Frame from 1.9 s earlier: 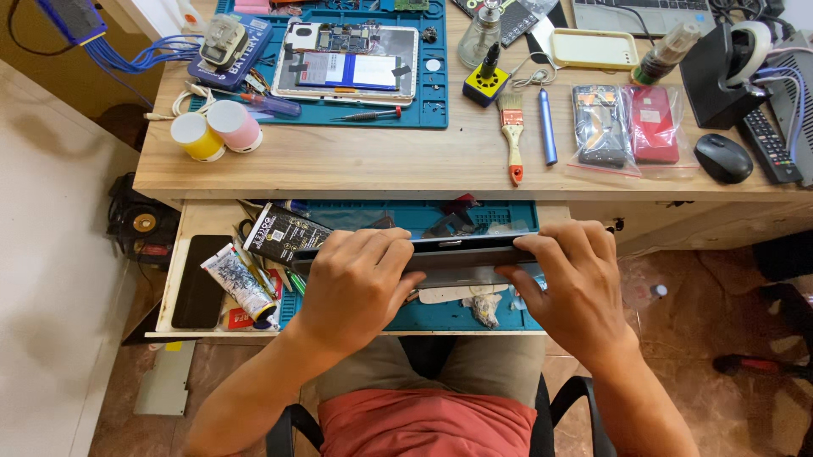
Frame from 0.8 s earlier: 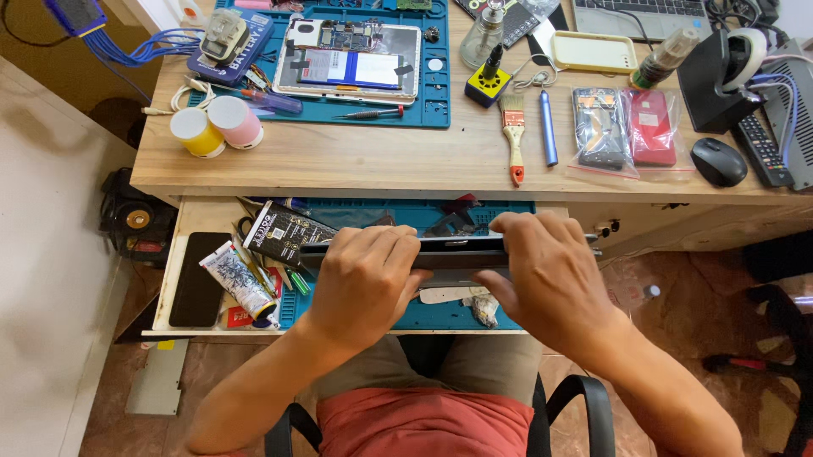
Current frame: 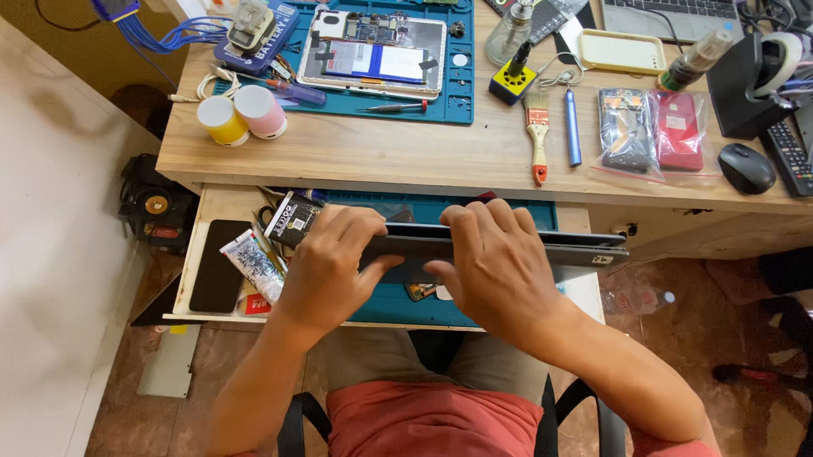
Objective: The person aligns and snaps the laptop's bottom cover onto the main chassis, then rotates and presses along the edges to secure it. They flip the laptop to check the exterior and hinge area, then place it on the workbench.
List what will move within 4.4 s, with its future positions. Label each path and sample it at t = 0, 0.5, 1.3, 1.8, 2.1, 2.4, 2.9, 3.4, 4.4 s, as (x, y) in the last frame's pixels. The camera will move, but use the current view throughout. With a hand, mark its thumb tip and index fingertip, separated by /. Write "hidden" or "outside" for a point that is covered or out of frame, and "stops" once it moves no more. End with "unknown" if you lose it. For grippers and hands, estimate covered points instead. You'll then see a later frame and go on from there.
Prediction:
gray laptop bottom cover: (438, 260) (494, 258) (460, 248) (485, 249) (484, 248) (488, 252) (492, 258) (471, 261) (467, 252)
laptop main chassis: (438, 231) (488, 223) (461, 209) (486, 217) (486, 216) (489, 225) (493, 229) (504, 230) (499, 219)
left hand: (395, 263)/(387, 239) (395, 259)/(388, 228) (401, 255)/(393, 231) (467, 256)/(470, 231) (471, 257)/(471, 230) (477, 264)/(474, 239) (476, 251)/(477, 245) (502, 234)/(502, 234) (489, 229)/(483, 234)
right hand: (445, 264)/(447, 224) (399, 257)/(386, 229) (596, 233)/(616, 208) (593, 234)/(622, 215) (594, 236)/(631, 207) (596, 251)/(617, 237) (608, 248)/(598, 236) (608, 251)/(591, 233) (592, 244)/(588, 221)

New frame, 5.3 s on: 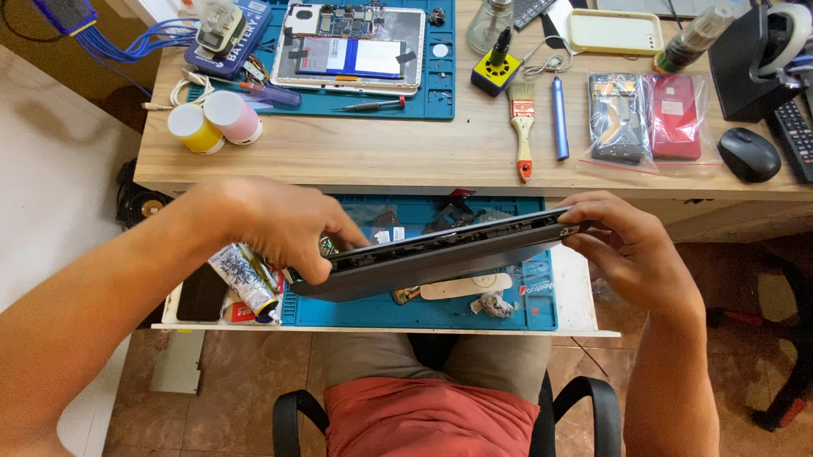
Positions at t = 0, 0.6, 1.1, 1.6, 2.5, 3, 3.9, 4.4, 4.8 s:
gray laptop bottom cover: (432, 265) (431, 259) (440, 266) (442, 283) (649, 157) (698, 198) (631, 213) (581, 195) (397, 209)
laptop main chassis: (432, 237) (421, 218) (429, 224) (427, 211) (413, 247) (424, 320) (417, 295) (408, 302) (292, 340)
black screen protector package: (279, 227) (279, 227) (279, 227) (279, 227) (279, 227) (279, 227) (264, 235) (250, 256) (250, 256)
left hand: (319, 270)/(371, 264) (316, 236)/(337, 230) (296, 223)/(322, 245) (291, 176)/(300, 226) (291, 189)/(305, 191) (307, 248)/(335, 257) (313, 239)/(309, 237) (342, 268)/(322, 250) (308, 258)/(373, 206)
right hand: (568, 246)/(564, 228) (569, 240)/(569, 227) (569, 254)/(572, 251) (595, 296)/(589, 280) (723, 296)/(702, 253) (778, 349)/(758, 283) (749, 345)/(721, 279) (685, 316)/(700, 303) (488, 344)/(496, 355)

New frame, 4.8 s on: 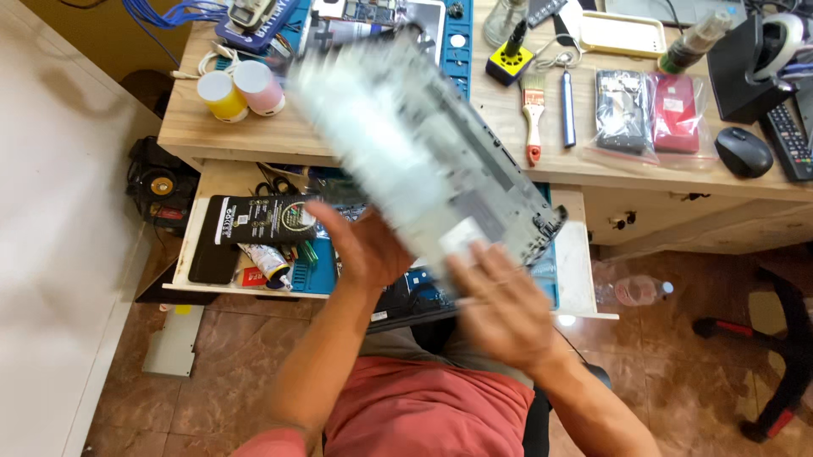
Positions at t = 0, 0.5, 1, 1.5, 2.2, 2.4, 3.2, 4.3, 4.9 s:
gray laptop bottom cover: (419, 159) (418, 181) (405, 203) (421, 209) (455, 236) (455, 244) (431, 222) (421, 221) (420, 218)
left hand: (330, 210)/(391, 170) (393, 223)/(406, 212) (388, 233)/(403, 221) (406, 248)/(422, 239) (415, 275)/(422, 273) (409, 275)/(419, 272) (383, 244)/(396, 239) (376, 247)/(389, 240) (375, 244)/(389, 232)
right hand: (498, 287)/(507, 295) (430, 310)/(422, 286) (479, 290)/(495, 233) (488, 263)/(506, 210) (478, 215)/(499, 156) (475, 206)/(491, 156) (562, 174)/(568, 158) (582, 168)/(577, 206) (540, 212)/(558, 198)

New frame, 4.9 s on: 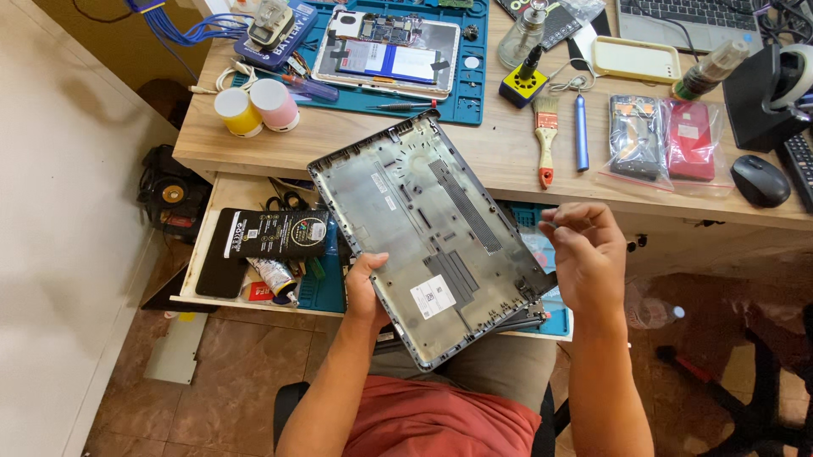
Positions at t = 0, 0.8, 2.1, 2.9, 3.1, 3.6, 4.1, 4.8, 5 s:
gray laptop bottom cover: (432, 239) (426, 218) (517, 192) (440, 269) (432, 278) stops
laptop main chassis: (387, 333) (387, 333) (387, 333) (387, 333) (387, 333) (435, 284) (436, 278) (437, 285) (437, 286)
left hand: (386, 263)/(399, 252) (400, 248)/(422, 234) (316, 235)/(314, 196) (341, 292)/(338, 285) (339, 294)/(335, 293) (345, 291)/(339, 291) (349, 286)/(338, 297) (347, 282)/(337, 284) (348, 284)/(338, 285)
right hand: (556, 240)/(575, 227) (534, 261)/(507, 243) (600, 265)/(611, 239) (536, 262)/(534, 238) (528, 265)/(529, 246) (526, 264)/(524, 242) (524, 258)/(522, 239) (526, 259)/(527, 242) (523, 261)/(527, 245)

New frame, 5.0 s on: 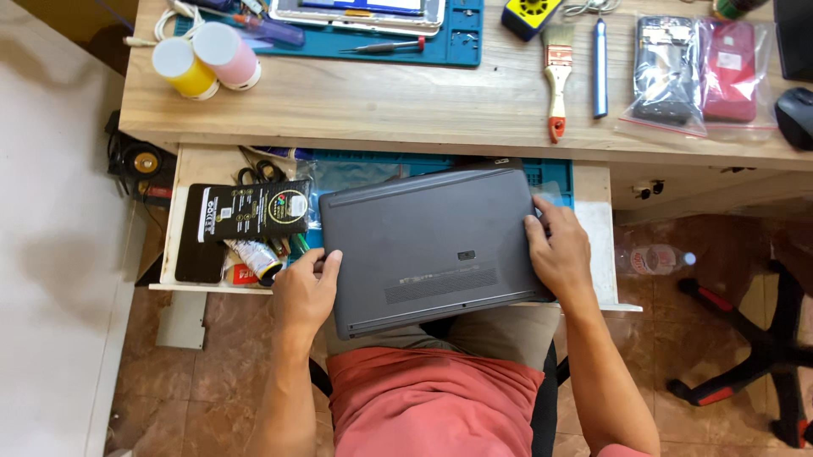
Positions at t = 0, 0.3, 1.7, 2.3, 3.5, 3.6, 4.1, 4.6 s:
small dark red piece: hidden hidden (502, 174) (493, 174) (383, 171) (381, 170) (376, 165) (376, 165)
left hand: (338, 259)/(328, 259) (336, 256)/(327, 257) (341, 248)/(341, 244) stops
right hand: (530, 223)/(534, 203) (525, 232)/(537, 209) (542, 249)/(557, 235) (510, 188)/(516, 170) (389, 173)/(384, 177) (375, 186)/(363, 175) (493, 187)/(501, 186) (490, 181)/(490, 181)

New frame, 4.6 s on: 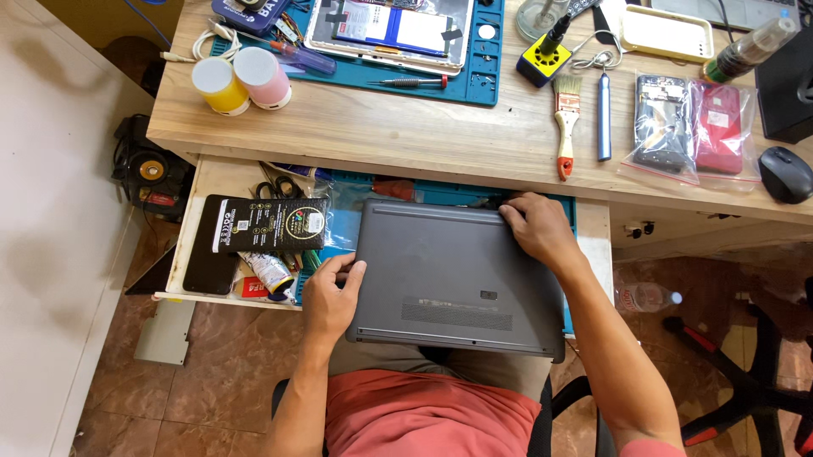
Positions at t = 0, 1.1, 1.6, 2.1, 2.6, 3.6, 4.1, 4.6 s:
gray laptop bottom cover: (455, 277) (452, 283) (456, 279) (459, 278) (459, 276) (500, 302) (509, 300) (495, 214)
laptop main chassis: (455, 281) (452, 287) (456, 283) (459, 282) (459, 280) (500, 307) (509, 304) (496, 211)
black part in clear plastic bag: (493, 201) (337, 209) (350, 213) (350, 213) (350, 213) (350, 213) (350, 213) hidden
left hand: (361, 268)/(357, 262) (359, 268)/(356, 262) (361, 271)/(355, 262) (361, 270)/(357, 260) (360, 269)/(355, 257) (389, 286)/(385, 265) (386, 282)/(388, 256) (358, 213)/(367, 202)
right hand: (502, 213)/(501, 213) (384, 214)/(361, 188) (555, 284)/(562, 283) (551, 282)/(562, 283) (553, 279)/(564, 275) (608, 307)/(614, 302) (629, 307)/(619, 290) (629, 233)/(620, 220)

